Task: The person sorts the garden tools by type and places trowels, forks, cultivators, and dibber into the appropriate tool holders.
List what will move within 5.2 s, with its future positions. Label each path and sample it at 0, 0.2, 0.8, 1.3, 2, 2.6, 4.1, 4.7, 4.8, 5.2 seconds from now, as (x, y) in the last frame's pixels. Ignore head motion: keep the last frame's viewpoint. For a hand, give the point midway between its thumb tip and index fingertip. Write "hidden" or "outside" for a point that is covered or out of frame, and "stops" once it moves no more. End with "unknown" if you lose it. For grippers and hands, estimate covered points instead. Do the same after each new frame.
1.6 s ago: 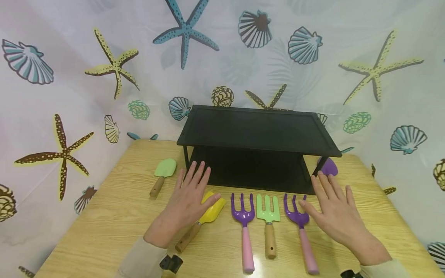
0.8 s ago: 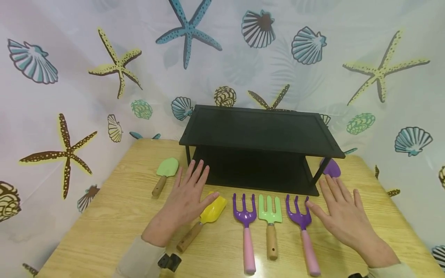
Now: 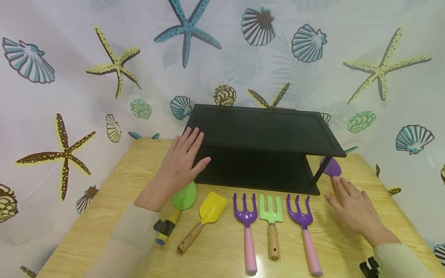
purple trowel with pink handle: (334, 172) (334, 172) (334, 172) (334, 172) (337, 172) (347, 161) (312, 126) stops
left hand: (208, 146) (208, 138) (208, 136) (208, 139) stops
right hand: (325, 183) (326, 182) (327, 181) (331, 182) (333, 180) (344, 169) (313, 137) stops

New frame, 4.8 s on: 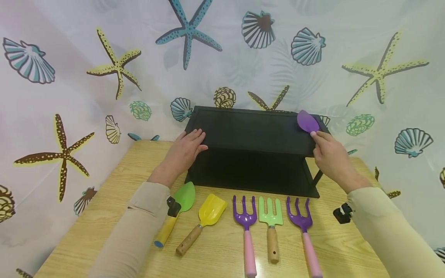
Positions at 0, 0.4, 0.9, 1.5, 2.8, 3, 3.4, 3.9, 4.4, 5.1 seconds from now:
purple cultivator with pink handle: (303, 224) (303, 224) (303, 224) (303, 224) (303, 224) (303, 224) (303, 224) (306, 222) (308, 217) (307, 198)
right hand: (310, 139) (309, 138) (318, 145) (328, 171) (302, 235) (298, 240) (301, 239) (308, 237) (310, 230) (308, 212)

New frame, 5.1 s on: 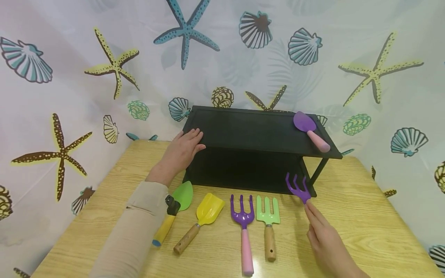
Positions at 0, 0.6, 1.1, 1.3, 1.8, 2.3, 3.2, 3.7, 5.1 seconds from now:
purple cultivator with pink handle: (304, 197) (302, 187) (299, 180) (298, 179) (298, 175) (297, 172) (294, 168) stops
right hand: (305, 211) (302, 201) (298, 194) (297, 192) (298, 188) (295, 183) (292, 179) (289, 178) (290, 200)

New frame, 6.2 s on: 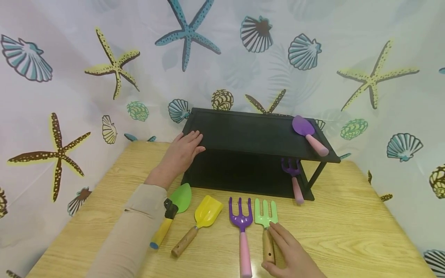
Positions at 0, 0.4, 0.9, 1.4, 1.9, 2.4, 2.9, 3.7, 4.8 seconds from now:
green fork with wooden handle: (266, 222) (266, 222) (267, 222) (270, 222) (272, 220) (274, 208) (275, 194) (272, 181) (268, 174)
right hand: (264, 238) (260, 241) (264, 239) (272, 235) (279, 231) (280, 219) (279, 204) (274, 189) (266, 181)

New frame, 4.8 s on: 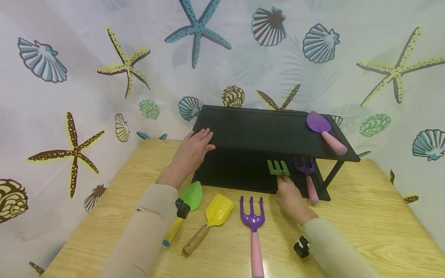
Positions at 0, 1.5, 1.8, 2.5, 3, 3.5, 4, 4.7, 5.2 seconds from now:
purple cultivator with pink handle: (254, 224) (254, 224) (254, 224) (254, 224) (254, 224) (254, 224) (254, 224) (258, 222) (259, 215)
right hand: (279, 181) (275, 182) (276, 185) (276, 205) (264, 226) (250, 244) (247, 248) (263, 243) (265, 235)

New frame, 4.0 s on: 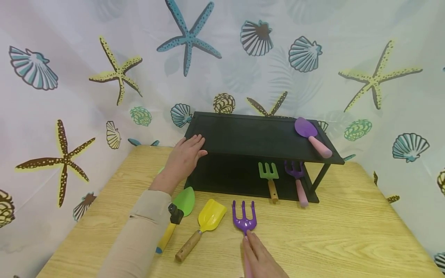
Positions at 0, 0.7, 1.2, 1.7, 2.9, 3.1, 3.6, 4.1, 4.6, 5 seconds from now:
purple cultivator with pink handle: (245, 227) (250, 225) (251, 218) (255, 204) (245, 186) (244, 185) (242, 182) (240, 178) (238, 174) (238, 171)
right hand: (239, 251) (255, 245) (256, 238) (258, 222) (247, 201) (245, 199) (242, 196) (240, 191) (237, 187) (235, 186)

